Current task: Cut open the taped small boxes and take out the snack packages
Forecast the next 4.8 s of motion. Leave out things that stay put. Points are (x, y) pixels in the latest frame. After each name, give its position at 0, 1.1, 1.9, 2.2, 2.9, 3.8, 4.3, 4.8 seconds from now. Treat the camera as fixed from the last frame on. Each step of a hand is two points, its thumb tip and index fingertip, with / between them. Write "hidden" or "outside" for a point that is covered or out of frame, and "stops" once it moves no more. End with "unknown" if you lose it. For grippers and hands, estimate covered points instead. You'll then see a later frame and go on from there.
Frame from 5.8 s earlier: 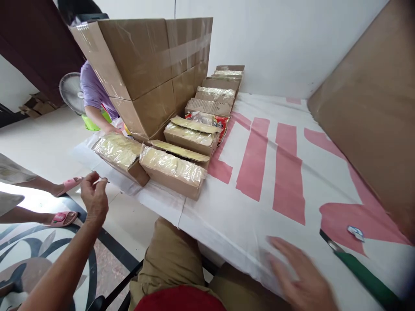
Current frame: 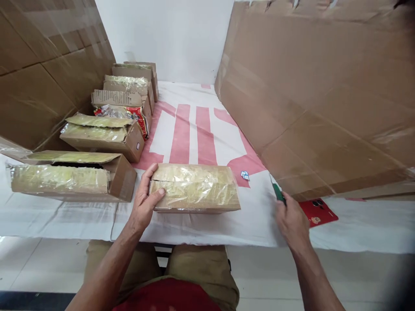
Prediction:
small taped cardboard box: (195, 187) (186, 188) (186, 188) (191, 187) (193, 188) (200, 192) (205, 195) (207, 195)
green utility knife: (278, 192) (188, 179) (184, 179) (199, 180) (224, 180) (240, 189) (242, 192) (244, 196)
left hand: (164, 186)/(156, 164) (162, 190)/(165, 166) (163, 191)/(165, 167) (162, 191)/(164, 168) (161, 191)/(162, 168) (167, 193)/(167, 170) (174, 195)/(173, 171) (176, 196)/(175, 172)
right hand: (278, 200)/(277, 192) (202, 182)/(190, 176) (210, 180)/(201, 181) (233, 182)/(216, 186) (226, 153)/(239, 167) (247, 180)/(250, 193) unknown

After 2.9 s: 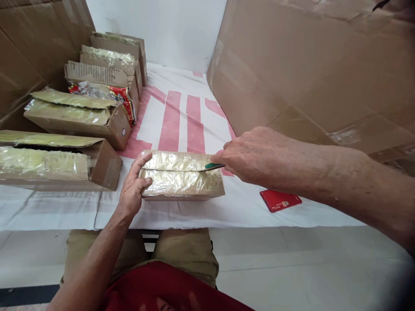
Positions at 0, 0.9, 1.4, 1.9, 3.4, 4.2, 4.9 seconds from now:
small taped cardboard box: (182, 175) (189, 179) (193, 182) (195, 182) (202, 185) (211, 183) (210, 183)
green utility knife: (213, 166) (227, 174) (228, 178) (230, 181) (261, 182) (260, 185) (267, 187)
left hand: (149, 179)/(150, 156) (156, 180)/(156, 157) (162, 182)/(162, 159) (165, 183)/(164, 159) (175, 183)/(177, 160) (199, 191)/(198, 176) (196, 192)/(198, 177)
right hand: (216, 140)/(227, 154) (234, 166)/(235, 178) unknown

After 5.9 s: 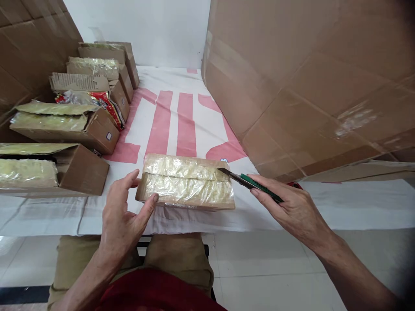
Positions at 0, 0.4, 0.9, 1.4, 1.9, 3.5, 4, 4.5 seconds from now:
small taped cardboard box: (187, 182) (189, 184) (186, 184) (184, 186) (181, 189) (180, 189) (182, 188) (181, 195)
green utility knife: (252, 183) (250, 185) (246, 185) (246, 186) (248, 185) (249, 184) (253, 187) (278, 199)
left hand: (153, 192)/(139, 171) (138, 192)/(141, 181) (139, 189)/(139, 192) (133, 194)/(134, 193) (151, 187)/(140, 191) (169, 194)/(153, 197) (173, 194)/(155, 198) (152, 225)/(158, 211)
right hand: (256, 188)/(244, 177) (252, 189)/(243, 178) (250, 190)/(240, 178) (250, 191)/(242, 179) (249, 190)/(238, 179) (251, 190)/(238, 176) (263, 188)/(240, 181) (278, 204)/(266, 194)

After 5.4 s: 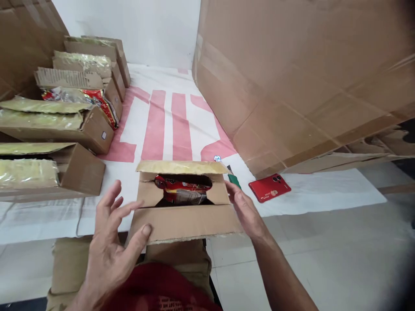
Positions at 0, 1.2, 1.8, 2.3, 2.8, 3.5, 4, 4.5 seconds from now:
small taped cardboard box: (184, 199) (165, 167) (169, 162) (171, 153) (162, 142) (174, 133) stops
red snack package: (184, 189) (156, 160) (186, 100) (282, 89) (216, 141) (93, 204) hidden (123, 231)
left hand: (143, 225)/(144, 207) (140, 184)/(131, 159) (123, 180)/(114, 155) (133, 187)/(120, 166) (155, 160)/(144, 148) (7, 213)/(82, 182) (51, 201)/(111, 210) (82, 196)/(91, 177)
right hand: (235, 191)/(218, 182) (172, 159)/(175, 163) (212, 114)/(210, 118) (291, 125)/(297, 125) (255, 159)/(256, 156) (176, 197)/(153, 205) unknown

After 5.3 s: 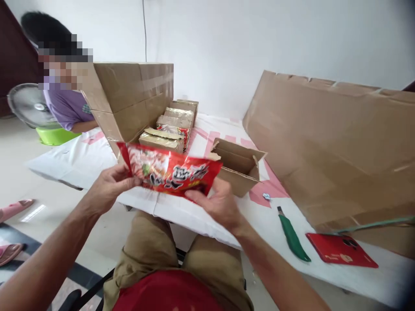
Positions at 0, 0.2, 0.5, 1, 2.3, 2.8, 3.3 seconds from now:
small taped cardboard box: (139, 149) (139, 149) (139, 149) (142, 152) (150, 142) (158, 137) (159, 140)
red snack package: (170, 171) (143, 190) (139, 179) (140, 177) (147, 159) (155, 152) (157, 154)
left hand: (141, 179)/(138, 173) (129, 192)/(127, 187) (130, 184)/(129, 180) (135, 184)/(129, 174) (143, 166)/(138, 160) (149, 158)/(144, 155) (172, 173)/(168, 161)
right hand: (185, 191)/(186, 180) (166, 199)/(164, 197) (158, 190)/(159, 191) (155, 200)/(174, 172) (161, 174)/(174, 158) unknown

